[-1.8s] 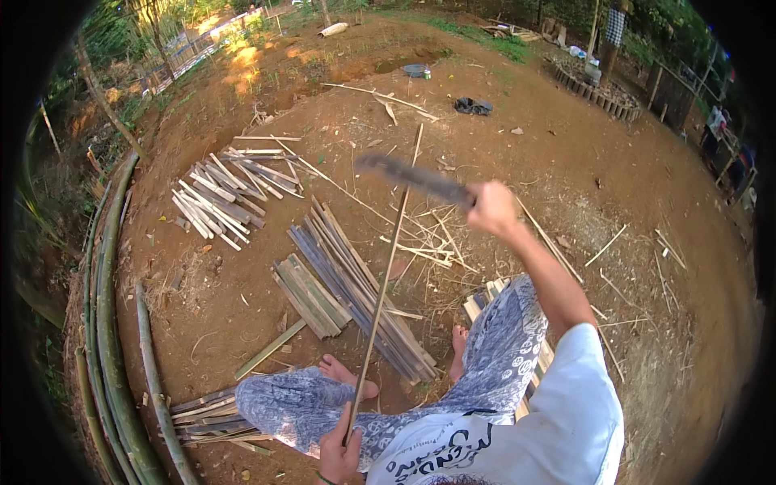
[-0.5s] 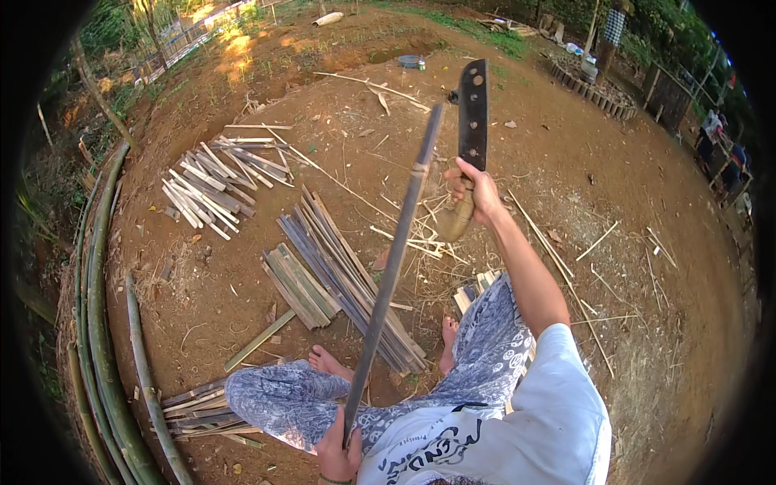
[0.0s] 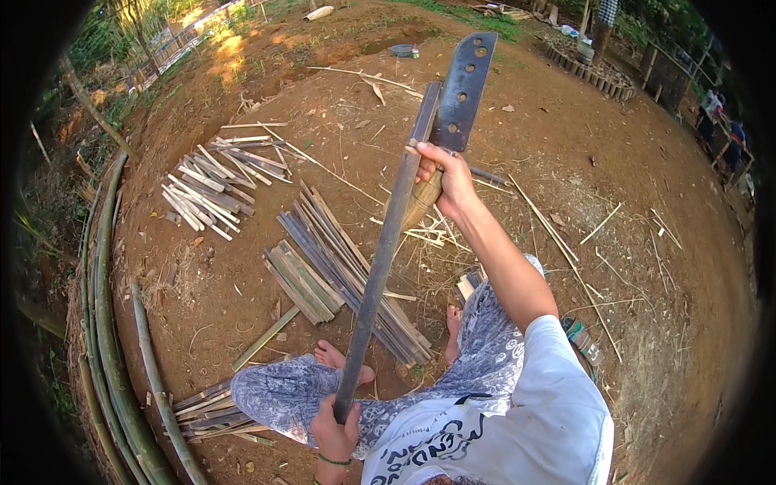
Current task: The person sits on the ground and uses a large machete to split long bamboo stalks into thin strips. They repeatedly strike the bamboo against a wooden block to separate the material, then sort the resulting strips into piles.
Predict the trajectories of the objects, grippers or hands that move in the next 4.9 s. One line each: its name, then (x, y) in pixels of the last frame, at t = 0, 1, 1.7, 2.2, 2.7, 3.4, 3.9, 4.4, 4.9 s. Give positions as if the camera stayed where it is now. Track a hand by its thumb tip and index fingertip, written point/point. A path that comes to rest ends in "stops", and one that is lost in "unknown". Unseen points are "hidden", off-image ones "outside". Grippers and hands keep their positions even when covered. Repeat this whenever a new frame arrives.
machete with perforated blade: (452, 127) (369, 244) (393, 191) (372, 266) (375, 258) (370, 282) (394, 197) (388, 238) (403, 190)
long bamboo strip with dark skin and pale inside: (387, 246) (353, 243) (358, 272) (362, 265) (351, 265) (350, 268) (360, 290) (368, 289) (368, 287)
left hand: (356, 408)/(340, 400) (349, 330)/(357, 325) (346, 379)/(352, 367) (359, 357)/(360, 350) (351, 361)/(349, 349) (353, 364)/(351, 356) (356, 391)/(357, 378) (355, 409)/(353, 395) (357, 420)/(361, 408)
right hand: (424, 142)/(427, 156) (412, 248)/(412, 241) (443, 189)/(437, 178) (422, 255)/(418, 248) (412, 248)/(417, 236) (405, 253)/(405, 245) (434, 215)/(433, 210) (437, 219)/(429, 212) (447, 213)/(441, 205)

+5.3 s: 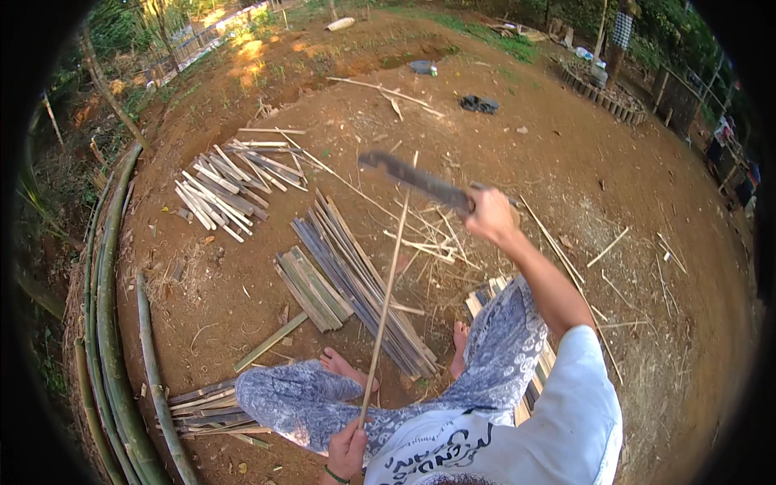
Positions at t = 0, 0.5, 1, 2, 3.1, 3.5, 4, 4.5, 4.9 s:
machete with perforated blade: (433, 187) (413, 236) (406, 251) (456, 138) (392, 220) (390, 247) (417, 185) (365, 274) (390, 253)
long bamboo strip with dark skin and pale inside: (388, 295) (380, 290) (377, 289) (390, 296) (371, 282) (368, 290) (174, 318) (246, 255) (240, 282)
left hand: (361, 428)/(367, 419) (366, 420)/(361, 408) (363, 419)/(353, 405) (359, 443)/(354, 429) (350, 383)/(372, 375) (348, 403)/(367, 396) (153, 294)/(162, 272) (189, 222)/(196, 209) (186, 265)/(196, 265)
right hand: (466, 222)/(460, 215) (457, 240)/(454, 234) (448, 237)/(446, 229) (479, 176)/(486, 176) (432, 237)/(428, 228) (436, 234)/(434, 227) (417, 217)/(423, 229) (369, 304)/(371, 310) (383, 295)/(385, 292)

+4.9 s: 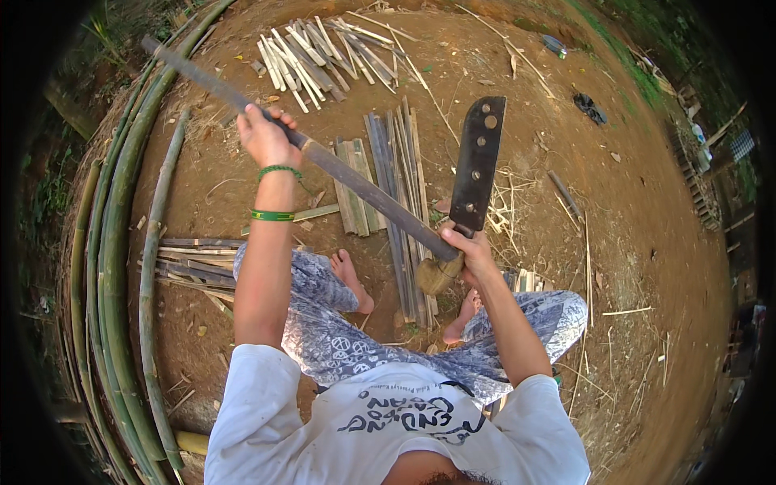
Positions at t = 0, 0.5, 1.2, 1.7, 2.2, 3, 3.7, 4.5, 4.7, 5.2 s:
machete with perforated blade: (472, 194) (522, 173) (535, 138) (468, 185) (428, 215) (409, 233) (457, 188) (491, 172) (493, 173) (514, 173)
long bamboo strip with dark skin and pale inside: (303, 145) (333, 206) (355, 238) (414, 258) (399, 256) (417, 228) (406, 251) (409, 226) (416, 224) (426, 256)
left hand: (249, 106)/(260, 109) (232, 192)/(227, 207) (354, 266)/(339, 268) (417, 285)/(399, 289) (397, 290)/(389, 293) (411, 233)/(410, 260) (391, 258)/(406, 285) (383, 240)/(416, 253) (393, 221)/(426, 240) (425, 230)/(446, 257)
right hand: (443, 231)/(445, 229) (491, 230)/(489, 211) (514, 173)/(522, 190) (481, 225)/(486, 220) (477, 229)/(476, 219) (447, 243)/(454, 239) (481, 224)/(483, 215) (489, 200)/(490, 203) (481, 202)/(479, 209) (481, 191)/(476, 201)

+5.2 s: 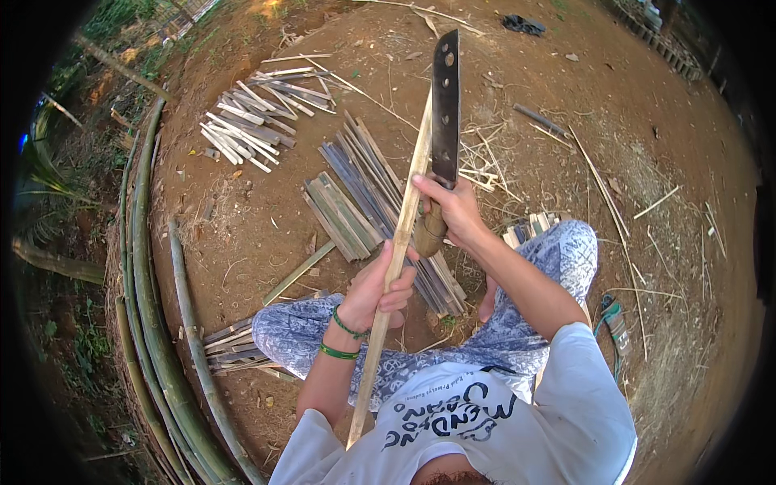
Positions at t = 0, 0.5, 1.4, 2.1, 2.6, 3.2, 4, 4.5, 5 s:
machete with perforated blade: (444, 139) (445, 136) (373, 200) (393, 177) (446, 104) (369, 205) (378, 256) (370, 258) (386, 183)
long bamboo strip with dark skin and pale inside: (395, 264) (380, 250) (365, 231) (371, 253) (339, 266) (351, 246) (347, 256) (349, 257) (366, 266)
left hand: (382, 242)/(415, 256) (361, 268)/(385, 257) (361, 251)/(361, 226) (357, 311)/(357, 280) (335, 371)/(343, 344) (342, 276)/(366, 265) (337, 332)/(356, 317) (340, 319)/(361, 312) (352, 338)/(373, 331)
right hand: (418, 176)/(422, 187) (432, 169)/(440, 179) (417, 220)/(422, 211) (438, 191)/(440, 184) (463, 151)/(466, 147) (409, 220)/(412, 212) (409, 239)/(421, 225) (409, 239)/(414, 232) (431, 211)/(428, 204)

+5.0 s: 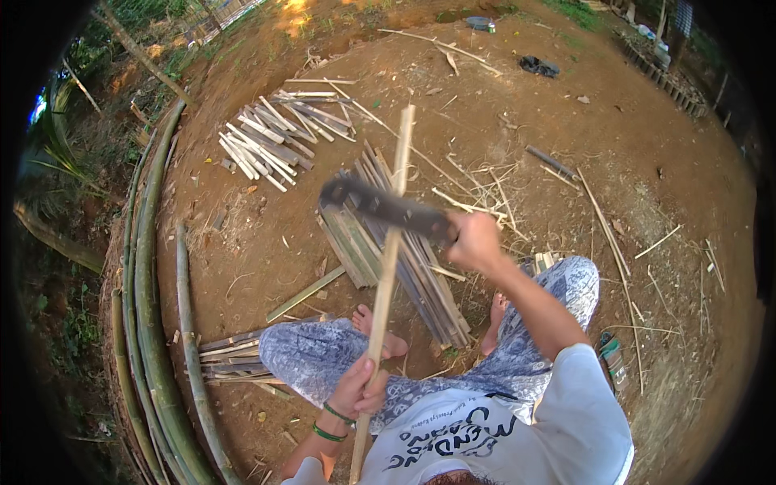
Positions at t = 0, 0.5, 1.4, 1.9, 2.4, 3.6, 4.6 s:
machete with perforated blade: (406, 215) (475, 134) (401, 227) (427, 198) (455, 217) (461, 264) (461, 264)
long bamboo strip with dark skin and pale inside: (383, 291) (398, 295) (387, 285) (374, 314) (287, 288) (414, 250) (400, 238)
left hand: (365, 359)/(385, 353) (356, 392)/(378, 400) (367, 329)/(376, 356) (348, 389)/(359, 412) (301, 315)/(304, 316) (364, 220)/(361, 220) (318, 286)/(310, 277)
right hand: (447, 244)/(444, 237) (478, 184)/(482, 186) (448, 248)/(450, 240) (472, 223)/(469, 214) (461, 243)/(471, 245) (431, 287)/(439, 288) (434, 307)/(434, 286)

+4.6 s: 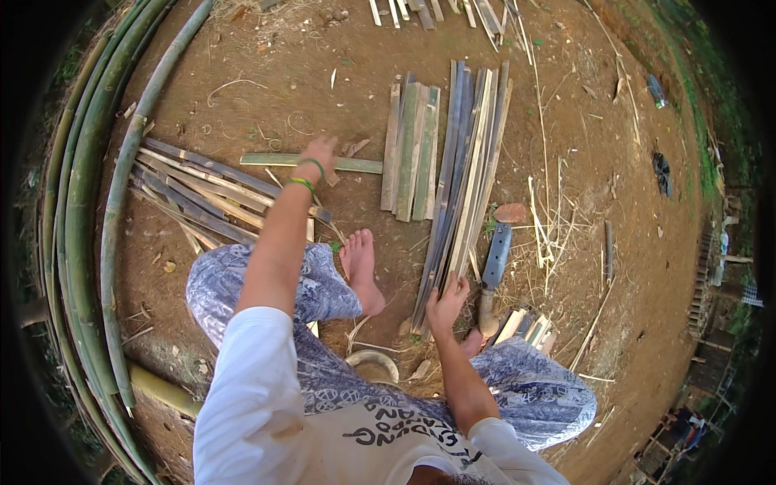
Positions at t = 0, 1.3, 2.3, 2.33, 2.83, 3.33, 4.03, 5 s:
short green bamboo slat: (312, 161) (417, 163) (415, 145) (411, 144) stops
long dark bamboo strip: (236, 175) (236, 175) (236, 175) (236, 175) (239, 171) (255, 164) (449, 154) (459, 191)
left hand: (334, 159)/(331, 141) (409, 112)/(423, 123) (247, 130)/(243, 130) (252, 145)/(247, 146) (298, 188)/(293, 206) (345, 193)/(326, 198) (339, 115)/(341, 110) (421, 286)/(413, 262)
right hand: (438, 289)/(456, 273) (426, 248)/(425, 234) (413, 203)/(422, 192) (414, 205)/(423, 193) (404, 230)/(413, 221) (387, 230)/(397, 223) (442, 289)/(445, 291) (429, 308)/(444, 305)

